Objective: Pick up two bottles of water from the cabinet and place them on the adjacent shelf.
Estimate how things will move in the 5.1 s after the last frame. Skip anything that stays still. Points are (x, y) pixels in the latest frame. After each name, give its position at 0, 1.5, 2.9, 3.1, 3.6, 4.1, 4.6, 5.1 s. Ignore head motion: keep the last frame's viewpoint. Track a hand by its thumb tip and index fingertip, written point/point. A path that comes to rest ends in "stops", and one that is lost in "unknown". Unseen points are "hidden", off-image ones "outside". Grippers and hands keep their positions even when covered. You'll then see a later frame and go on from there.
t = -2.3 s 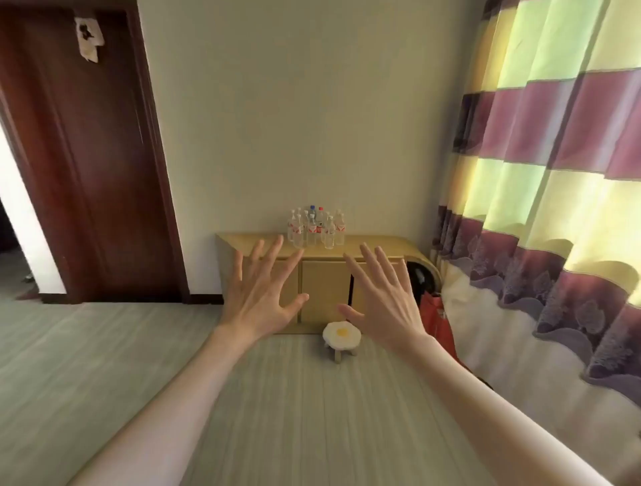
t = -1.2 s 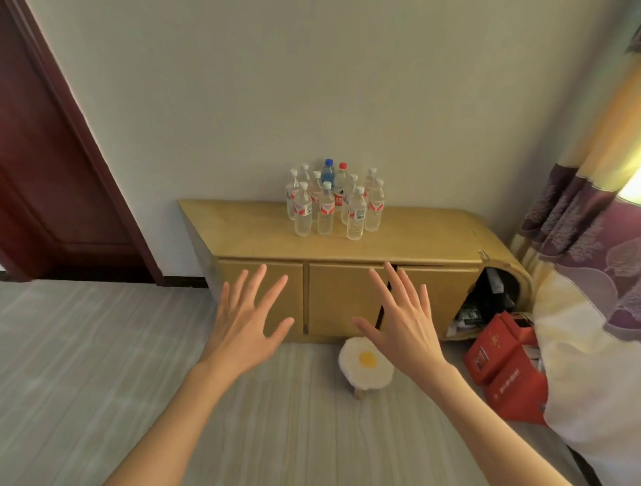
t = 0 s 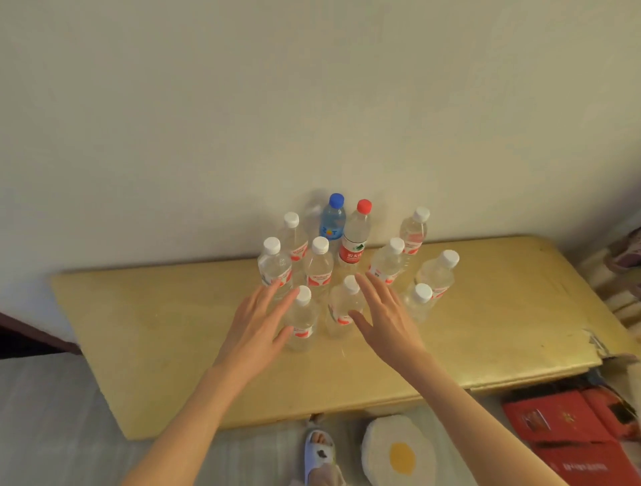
clear water bottle with white cap and red-white label: (301, 320) outside hidden hidden hidden hidden hidden hidden
clear water bottle with white cap and red-white label: (344, 307) outside hidden hidden hidden hidden hidden hidden
left hand: (289, 328)/(296, 287) outside unknown

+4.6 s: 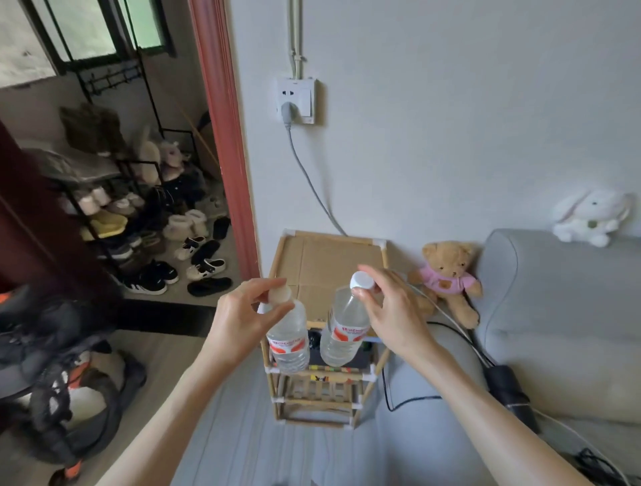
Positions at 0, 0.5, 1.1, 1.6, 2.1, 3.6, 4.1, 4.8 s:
clear water bottle with white cap and red-white label: (287, 334) (302, 222) (316, 199) (314, 200) (317, 203) (317, 212) stops
clear water bottle with white cap and red-white label: (347, 324) (334, 224) (338, 201) (337, 202) (339, 204) (341, 216) stops
left hand: (291, 303)/(286, 277) (310, 208)/(307, 195) (320, 188)/(317, 180) (316, 189)/(313, 182) (322, 191)/(314, 185) (319, 227)/(312, 219) (320, 228)/(313, 219) (312, 266)/(298, 245)
right hand: (353, 287)/(356, 265) (342, 206)/(344, 196) (340, 191)/(342, 183) (335, 189)/(345, 186) (337, 189)/(348, 187) (333, 236)/(340, 231) (337, 235)/(343, 225) (329, 264)/(336, 246)

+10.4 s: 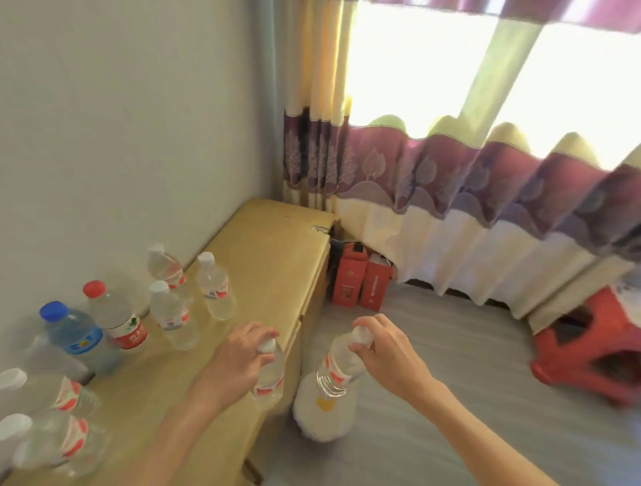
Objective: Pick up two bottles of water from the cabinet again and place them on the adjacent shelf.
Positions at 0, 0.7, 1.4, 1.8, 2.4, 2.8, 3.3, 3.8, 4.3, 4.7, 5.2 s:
clear water bottle with white cap and red-white label: (268, 375) outside outside outside hidden hidden hidden hidden hidden hidden hidden
clear water bottle with white cap and red-white label: (342, 365) outside hidden hidden hidden hidden hidden hidden hidden hidden hidden
left hand: (273, 348)/(281, 328) outside unknown
right hand: (350, 339)/(351, 321) outside unknown

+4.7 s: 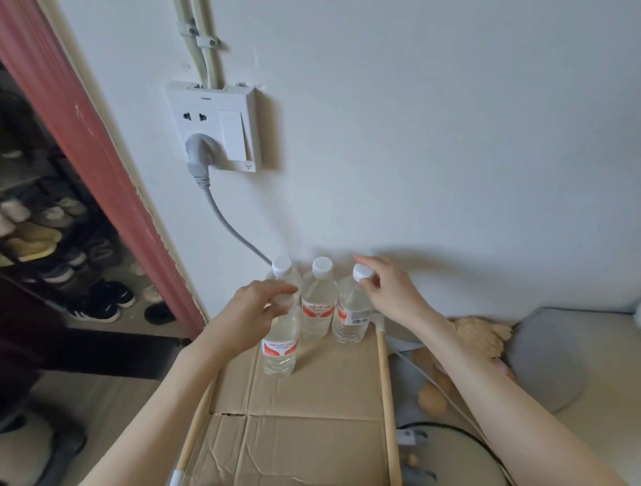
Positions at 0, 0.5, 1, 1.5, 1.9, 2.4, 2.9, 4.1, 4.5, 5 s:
clear water bottle with white cap and red-white label: (280, 339) (280, 345) (280, 343) (293, 347) (287, 349) (285, 343) (285, 336) (272, 325) stops
left hand: (282, 304)/(298, 286) (281, 307)/(294, 288) (281, 305)/(295, 284) (296, 310)/(306, 283) (295, 314)/(295, 289) (288, 310)/(282, 292) (302, 350)/(273, 306) (279, 340)/(274, 308) (275, 341)/(269, 322) (277, 341)/(269, 323)
right hand: (362, 276)/(354, 256) (358, 278)/(359, 260) (350, 273)/(358, 262) (351, 274)/(360, 263) (351, 273)/(360, 261) (351, 274)/(359, 259) (346, 307)/(355, 293) (339, 320)/(354, 308) (336, 323)/(348, 311) (342, 330)/(351, 313)

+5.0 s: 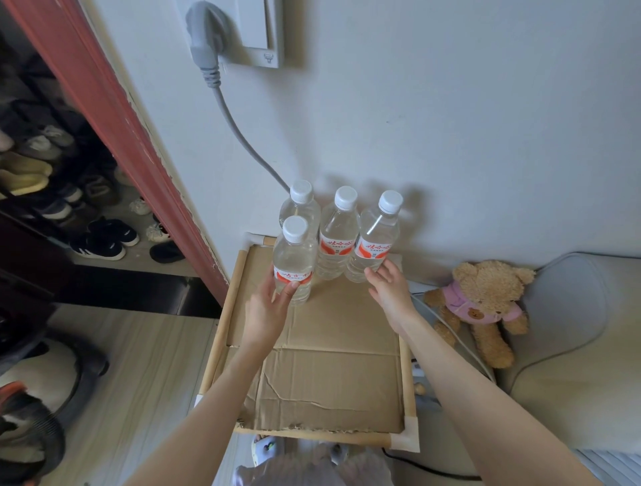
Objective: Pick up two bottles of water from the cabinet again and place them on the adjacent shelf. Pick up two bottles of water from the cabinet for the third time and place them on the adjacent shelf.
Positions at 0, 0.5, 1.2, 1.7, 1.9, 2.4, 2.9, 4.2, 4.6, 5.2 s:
clear water bottle with white cap and red-white label: (293, 261) (293, 262) (293, 277) hidden hidden hidden hidden hidden hidden hidden
clear water bottle with white cap and red-white label: (375, 240) (375, 240) (377, 258) hidden hidden hidden hidden hidden hidden hidden
left hand: (297, 279)/(287, 260) (301, 280)/(289, 257) (226, 476)/(181, 426) unknown
right hand: (363, 269)/(371, 253) (359, 278)/(368, 262) (273, 412)/(257, 356) unknown

